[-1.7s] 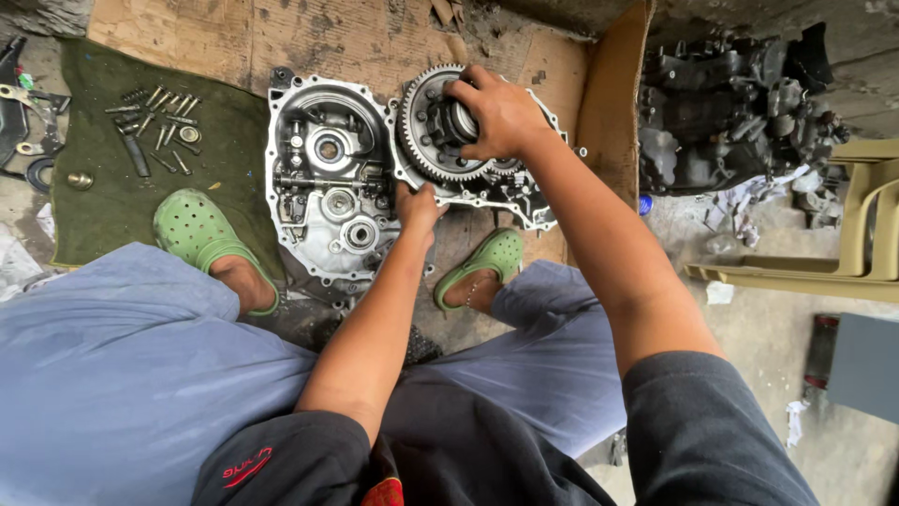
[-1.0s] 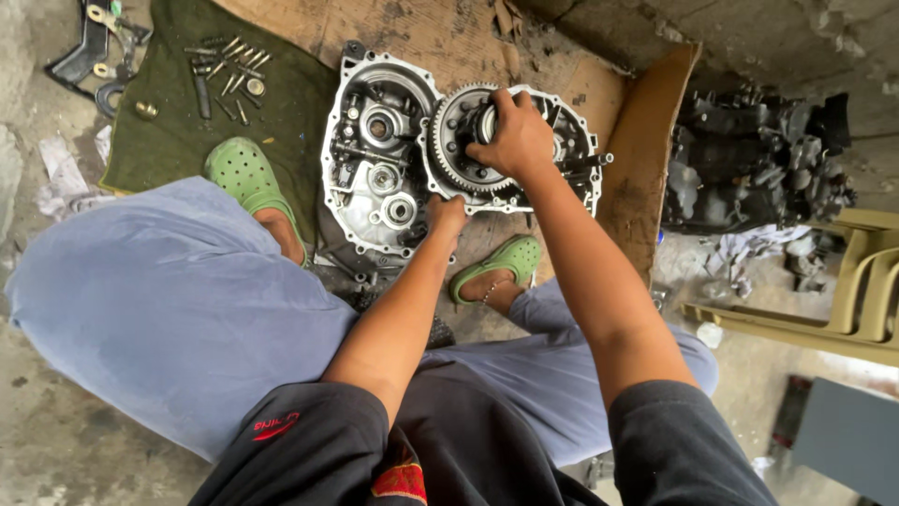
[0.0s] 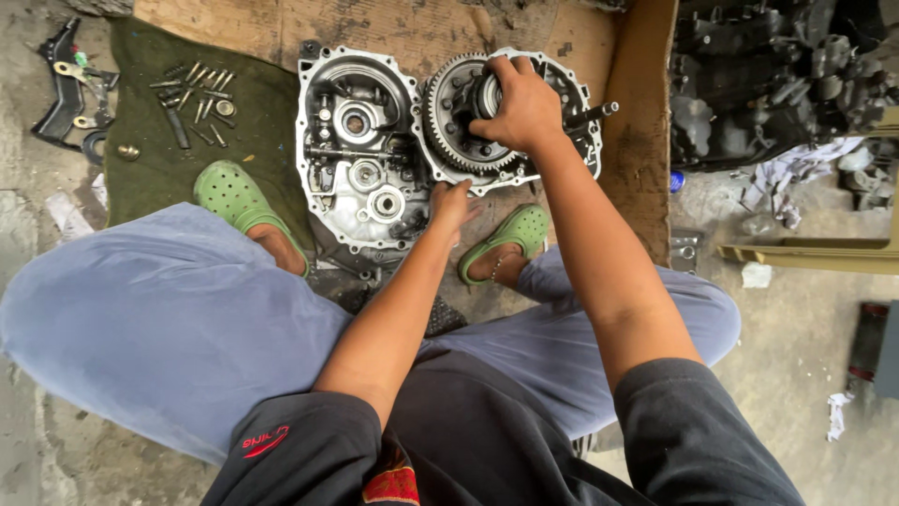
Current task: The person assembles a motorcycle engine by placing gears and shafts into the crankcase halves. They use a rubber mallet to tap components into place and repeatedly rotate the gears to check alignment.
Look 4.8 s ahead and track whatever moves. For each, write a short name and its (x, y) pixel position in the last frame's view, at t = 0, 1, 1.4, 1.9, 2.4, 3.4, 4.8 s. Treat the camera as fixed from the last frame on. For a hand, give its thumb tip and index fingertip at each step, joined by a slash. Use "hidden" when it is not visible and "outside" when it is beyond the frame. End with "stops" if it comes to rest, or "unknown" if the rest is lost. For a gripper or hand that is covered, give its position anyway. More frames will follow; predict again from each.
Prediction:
crankcase half with gear train: (508, 124) (489, 135) (498, 131) (499, 119) (492, 124) (512, 123) (524, 124)
large ring gear with bearing hub: (475, 112) (477, 108) (492, 88) (499, 106) (480, 121) (482, 123) (461, 132)
left hand: (473, 176)/(467, 173) (446, 144)/(441, 143) (412, 126)/(452, 137) (436, 121)/(461, 129) (438, 128)/(453, 139) (438, 132)/(428, 145) (411, 123)/(419, 138)
right hand: (477, 129)/(492, 66) (484, 108)/(501, 56) (507, 80)/(506, 40) (529, 114)/(525, 60) (504, 136)/(499, 78) (501, 71)/(509, 51) (606, 62)/(604, 75)

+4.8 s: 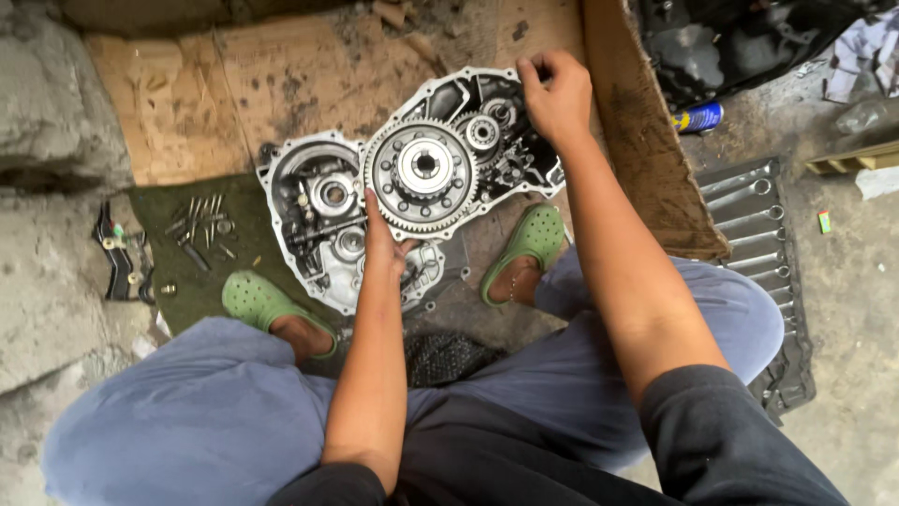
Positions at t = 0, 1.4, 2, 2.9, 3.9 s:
large ring gear with bearing hub: (421, 174) (404, 150) (406, 148) (405, 136) (411, 136)
left hand: (365, 192)/(389, 193) (336, 130)/(368, 145) (334, 133)/(368, 134) (436, 135)/(392, 98) (428, 150)/(420, 93)
right hand: (520, 61)/(527, 71) (524, 99)/(535, 138) (533, 100)/(527, 137) (527, 109)/(539, 145) (514, 107)/(526, 143)

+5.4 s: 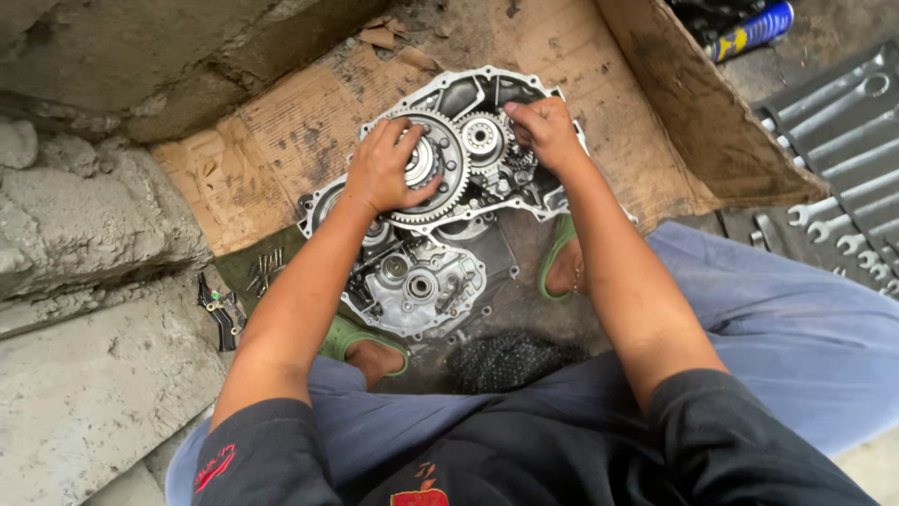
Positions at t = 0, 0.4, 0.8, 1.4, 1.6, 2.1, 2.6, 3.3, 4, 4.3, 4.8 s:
large ring gear with bearing hub: (416, 166) (420, 176) (420, 176) (422, 177) (422, 179) (421, 181) (424, 178) (428, 193) stops
left hand: (436, 173)/(421, 129) (447, 179)/(424, 139) (435, 203)/(405, 135) (453, 198)/(399, 147) (451, 197)/(396, 151) (450, 183)/(394, 153) (452, 193)/(405, 151) (454, 216)/(409, 163) (459, 216)/(402, 170) (461, 217)/(403, 173) (459, 216)/(397, 177)
right hand: (511, 107)/(537, 137) (518, 103)/(541, 134) (517, 108)/(541, 139) (525, 107)/(538, 140) (526, 104)/(537, 137) (596, 97)/(595, 101) (570, 125)/(590, 126) (565, 123)/(585, 120) (561, 119)/(583, 129) stops

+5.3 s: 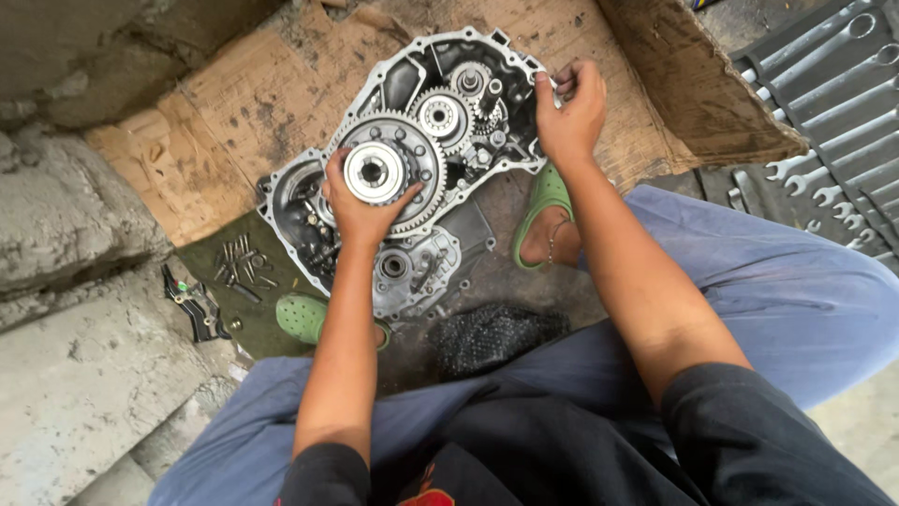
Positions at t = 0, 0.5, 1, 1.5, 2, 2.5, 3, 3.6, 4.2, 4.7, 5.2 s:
crankcase half with gear train: (435, 126) (435, 123) (430, 125) (433, 127) (433, 127) (437, 122) (432, 125) (434, 124) (438, 117) (421, 115) (421, 138)
large ring gear with bearing hub: (385, 173) (384, 170) (382, 171) (382, 172) (380, 172) (380, 170) (379, 170) (375, 173) (379, 154) (356, 136) (378, 192)
left hand: (417, 188)/(345, 150) (417, 184)/(348, 144) (414, 185)/(351, 139) (415, 185)/(356, 139) (412, 184)/(350, 143) (411, 183)/(347, 141) (408, 185)/(349, 138) (403, 189)/(339, 139) (402, 173)/(347, 115) (378, 161)/(317, 95) (405, 201)/(338, 168)
right hand: (535, 80)/(558, 84) (457, 141)/(467, 136) (439, 131)/(480, 139) (443, 135)/(474, 138) (527, 84)/(532, 89) (498, 97)/(502, 107) (506, 116)/(508, 118) (493, 151)/(505, 132) (507, 152)/(510, 136) (484, 168)/(489, 157) (501, 149)/(502, 134)

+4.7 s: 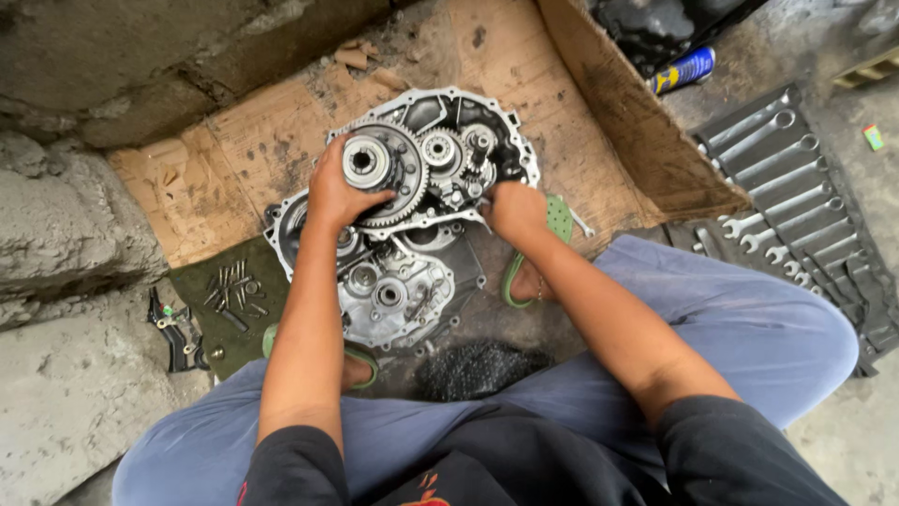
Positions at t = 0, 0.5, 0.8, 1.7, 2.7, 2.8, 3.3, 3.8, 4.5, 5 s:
crankcase half with gear train: (433, 160) (431, 179) (416, 193) (414, 199) (412, 196) (411, 195) (411, 195) (405, 197) (436, 176) (430, 174)
large ring gear with bearing hub: (375, 171) (389, 221) (375, 237) (370, 244) (369, 242) (368, 242) (369, 245) (367, 243) (391, 207) (379, 202)
left hand: (392, 195)/(346, 134) (413, 232)/(356, 197) (398, 246)/(340, 215) (394, 255)/(336, 226) (394, 254)/(338, 222) (393, 253)/(337, 222) (393, 254)/(338, 222) (393, 253)/(336, 222) (416, 220)/(368, 171) (405, 218)/(355, 168)
right hand: (484, 211)/(488, 202) (499, 196)/(500, 183) (484, 205)/(489, 196) (476, 213)/(477, 201) (479, 204)/(480, 197) (479, 203)/(483, 199) (480, 207)/(486, 201) (476, 188)/(475, 182) (498, 122)/(510, 116) (497, 132)/(512, 130)

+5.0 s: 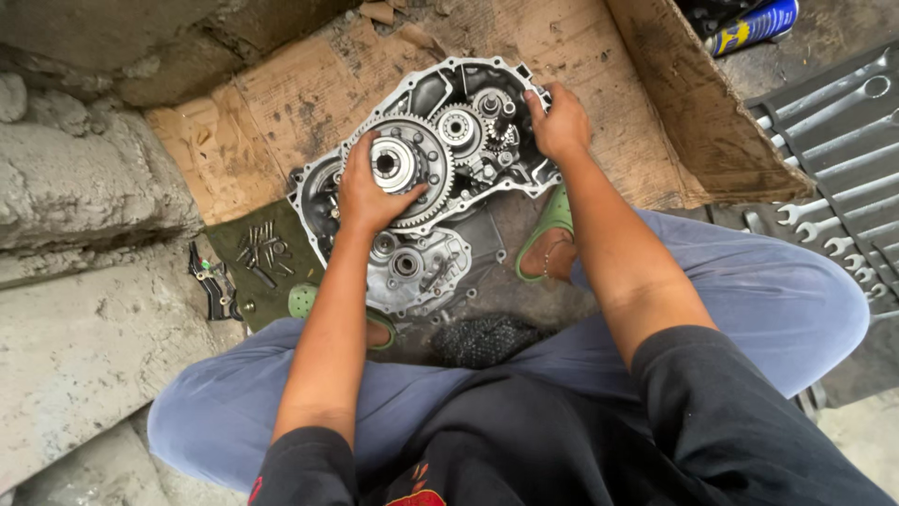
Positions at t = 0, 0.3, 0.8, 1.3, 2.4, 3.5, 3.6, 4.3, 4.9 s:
crankcase half with gear train: (452, 141) (454, 138) (454, 145) (457, 143) (451, 141) (450, 145) (447, 147) (450, 150) (432, 154)
left hand: (423, 188)/(372, 133) (424, 184)/(371, 131) (429, 191)/(374, 143) (434, 164)/(412, 125) (471, 124)/(467, 99) (400, 121)/(392, 103) (357, 155)/(342, 142) (436, 307)/(422, 285) (408, 281)/(398, 274)
right hand: (528, 94)/(545, 91) (531, 94)/(547, 90) (526, 89)/(544, 85) (523, 90)/(542, 84) (522, 90)/(539, 84) (523, 88)/(541, 84) (524, 92)/(543, 86) (524, 91)/(541, 86) (503, 96)/(524, 90)

